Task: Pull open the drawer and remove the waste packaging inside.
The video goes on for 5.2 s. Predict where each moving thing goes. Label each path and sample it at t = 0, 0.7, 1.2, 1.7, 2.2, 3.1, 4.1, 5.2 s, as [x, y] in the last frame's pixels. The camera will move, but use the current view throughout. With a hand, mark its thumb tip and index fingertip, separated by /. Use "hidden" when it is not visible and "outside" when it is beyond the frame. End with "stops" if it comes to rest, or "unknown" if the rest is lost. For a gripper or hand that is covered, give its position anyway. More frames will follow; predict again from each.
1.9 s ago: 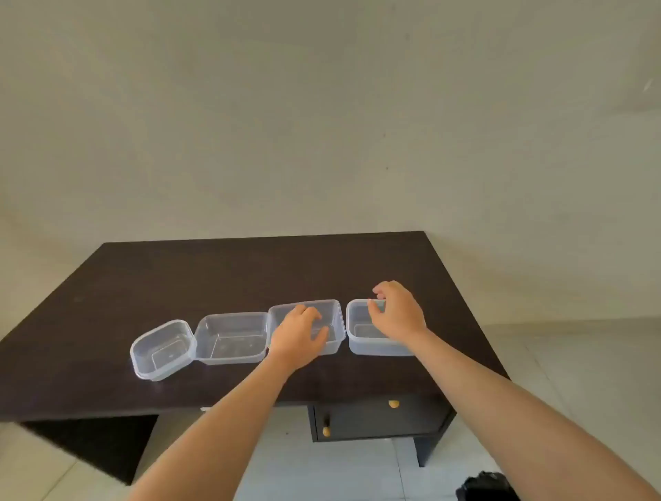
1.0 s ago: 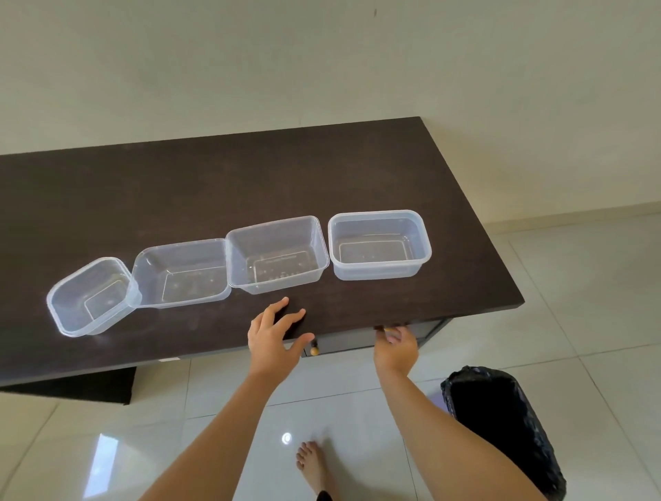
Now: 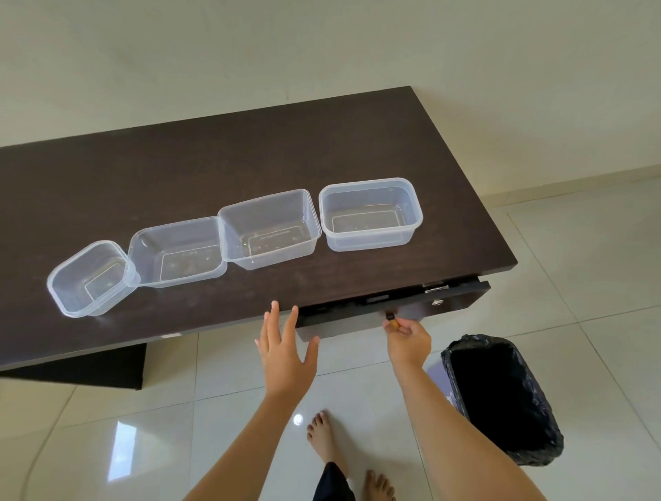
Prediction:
black desk drawer: [393, 308] [404, 339] [413, 360] [415, 368] stops
bunch of purple and clear wrappers: hidden [391, 317] [391, 317] [391, 317] [391, 317] [383, 346] [396, 357] [436, 342]
crumpled clear wrappers: hidden [356, 376] [356, 376] [356, 376] [364, 370] [367, 378] [358, 354] [376, 350]
left hand: [314, 337]/[298, 310] [344, 400]/[312, 374] [356, 451]/[320, 418] [361, 468]/[324, 433] [375, 380]/[349, 346] [375, 366]/[368, 349] [370, 391]/[366, 315] [364, 349]/[374, 347]
right hand: [386, 323]/[393, 320] [411, 398]/[418, 394] [423, 445]/[434, 441] [425, 462]/[438, 459] [428, 393]/[437, 377] [391, 370]/[386, 340] [389, 383]/[404, 353] [436, 352]/[447, 345]

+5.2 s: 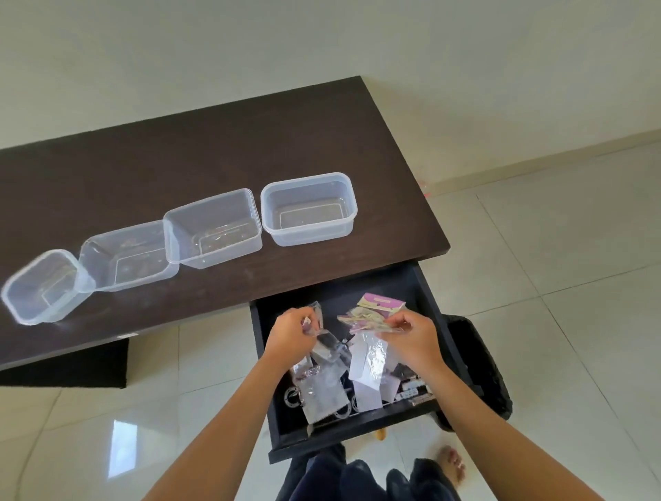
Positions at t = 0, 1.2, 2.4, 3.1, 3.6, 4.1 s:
bunch of purple and clear wrappers: [372, 325] [547, 352] [466, 359] stops
crumpled clear wrappers: [316, 336] [524, 391] [481, 358] hidden hidden hidden
clear plastic bag: [323, 394] [323, 394] [323, 394] [328, 390] [339, 396] [356, 345]
left hand: [309, 335]/[315, 333] [507, 390]/[515, 386] [513, 404]/[491, 383] [327, 395]/[303, 367] [321, 405]/[320, 377] [342, 401]/[334, 382]
right hand: [374, 334]/[384, 327] [551, 362]/[554, 354] [511, 367]/[507, 359] [385, 378]/[379, 369] [347, 389]/[340, 364] [378, 341]/[374, 333]

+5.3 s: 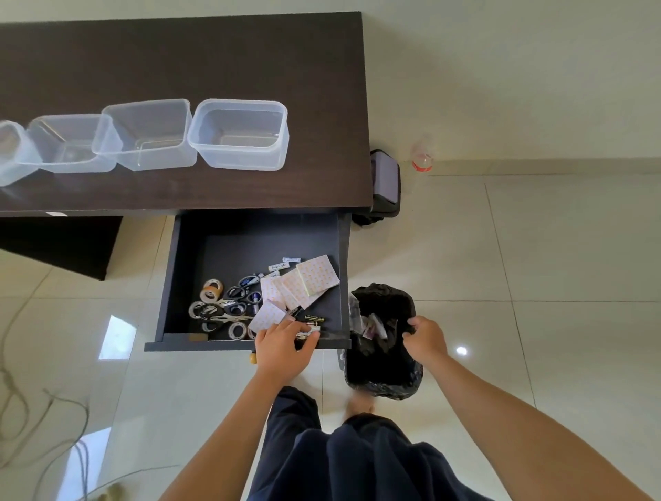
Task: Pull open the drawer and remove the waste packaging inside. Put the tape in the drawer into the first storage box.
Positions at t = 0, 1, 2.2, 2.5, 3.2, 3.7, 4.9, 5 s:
orange tape roll: [212, 290] [212, 289] [222, 299] [221, 285] [215, 273] [206, 296] [213, 309] [210, 307]
orange tape roll: [238, 331] [238, 331] [234, 330] [234, 327] [235, 325] [237, 311] [243, 309] [245, 304]
left hand: [315, 329]/[310, 329] [216, 314]/[213, 286] [222, 298]/[226, 291] [216, 283]/[224, 279] [214, 272]/[218, 264] [203, 293]/[208, 296] [210, 307]/[219, 300] [207, 303]/[216, 296]
right hand: [407, 333]/[410, 320] [256, 302]/[258, 290] [239, 328]/[245, 332] [241, 319]/[245, 318] [258, 330]/[242, 332] [243, 305]/[248, 306] [250, 300]/[254, 302] [253, 296]/[257, 299]

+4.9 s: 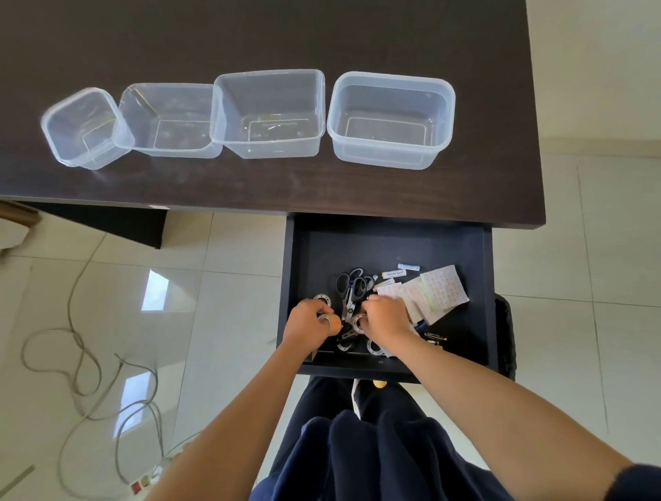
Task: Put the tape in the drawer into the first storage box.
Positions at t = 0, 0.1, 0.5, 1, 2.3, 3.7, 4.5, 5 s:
orange tape roll: [330, 323] [329, 322] [320, 310] [210, 272] [92, 143] [92, 122] stops
orange tape roll: [359, 323] [362, 319] [369, 291] [233, 253] [104, 122] [110, 124] stops
small square clear box: [87, 129] [87, 129] [87, 129] [87, 129] [98, 132] [104, 115] stops
left hand: [324, 319]/[331, 310] [322, 315]/[328, 305] [309, 302]/[314, 296] [182, 268]/[194, 258] [91, 144]/[67, 103] [217, 314]/[221, 278] [335, 335]/[327, 310] [338, 324]/[347, 288]
right hand: [363, 312]/[365, 312] [368, 309]/[369, 310] [385, 293]/[385, 300] [242, 252]/[238, 248] [104, 129]/[96, 110] [245, 313]/[250, 298] [367, 351]/[365, 341] [357, 337]/[366, 331]

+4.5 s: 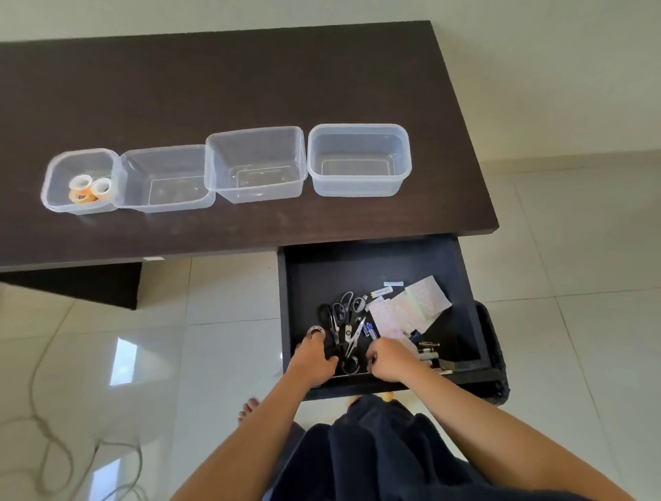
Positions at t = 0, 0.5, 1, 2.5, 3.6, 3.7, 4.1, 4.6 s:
orange tape roll: [316, 333] hidden hidden hidden hidden hidden [339, 316] [326, 320]
pair of orange tape rolls: [371, 362] hidden hidden hidden hidden hidden [370, 335] [364, 325]
black-handled scissors: [326, 320] [326, 320] [312, 307] [332, 295] [342, 289] [342, 289] [343, 291] [344, 295]
left hand: [338, 357]/[326, 336] [338, 348]/[342, 311] [348, 324]/[326, 309] [347, 321]/[349, 302] [344, 322]/[345, 301] [344, 321]/[348, 308] [335, 321]/[335, 313] [327, 325]/[318, 318]
right hand: [370, 368]/[366, 360] [359, 358]/[366, 351] [354, 362]/[359, 347] [369, 337]/[377, 328] [374, 344]/[372, 332] [374, 343]/[372, 333] [363, 348]/[367, 320] [359, 348]/[362, 313]

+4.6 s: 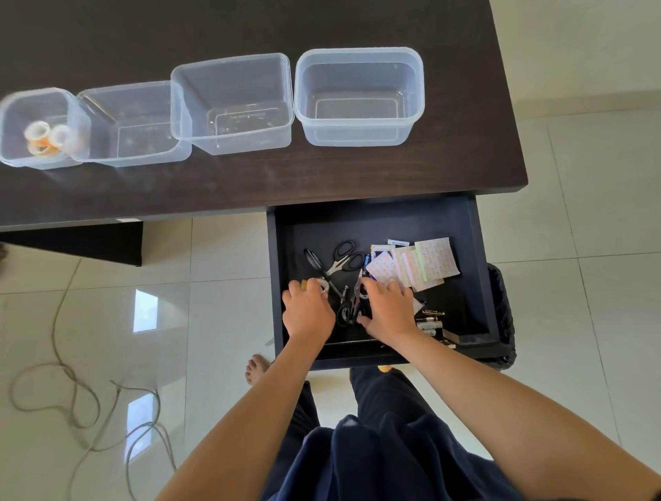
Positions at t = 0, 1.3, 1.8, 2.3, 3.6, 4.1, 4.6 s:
orange tape roll: [321, 286] [321, 294] [324, 294] [333, 294] outside [39, 146] [31, 129]
pair of orange tape rolls: [364, 291] [359, 297] [358, 308] [368, 307] [35, 143] [57, 131] [59, 140]
left hand: [322, 292]/[314, 284] [321, 303]/[319, 291] [326, 303]/[321, 291] [335, 303]/[331, 293] outside [25, 146]/[27, 128] [13, 133]/[16, 107]
right hand: [357, 316]/[362, 279] [343, 312]/[367, 280] [360, 306]/[366, 291] [362, 310]/[374, 302] [15, 134]/[4, 118] [31, 124]/[24, 112] [32, 128]/[21, 116]

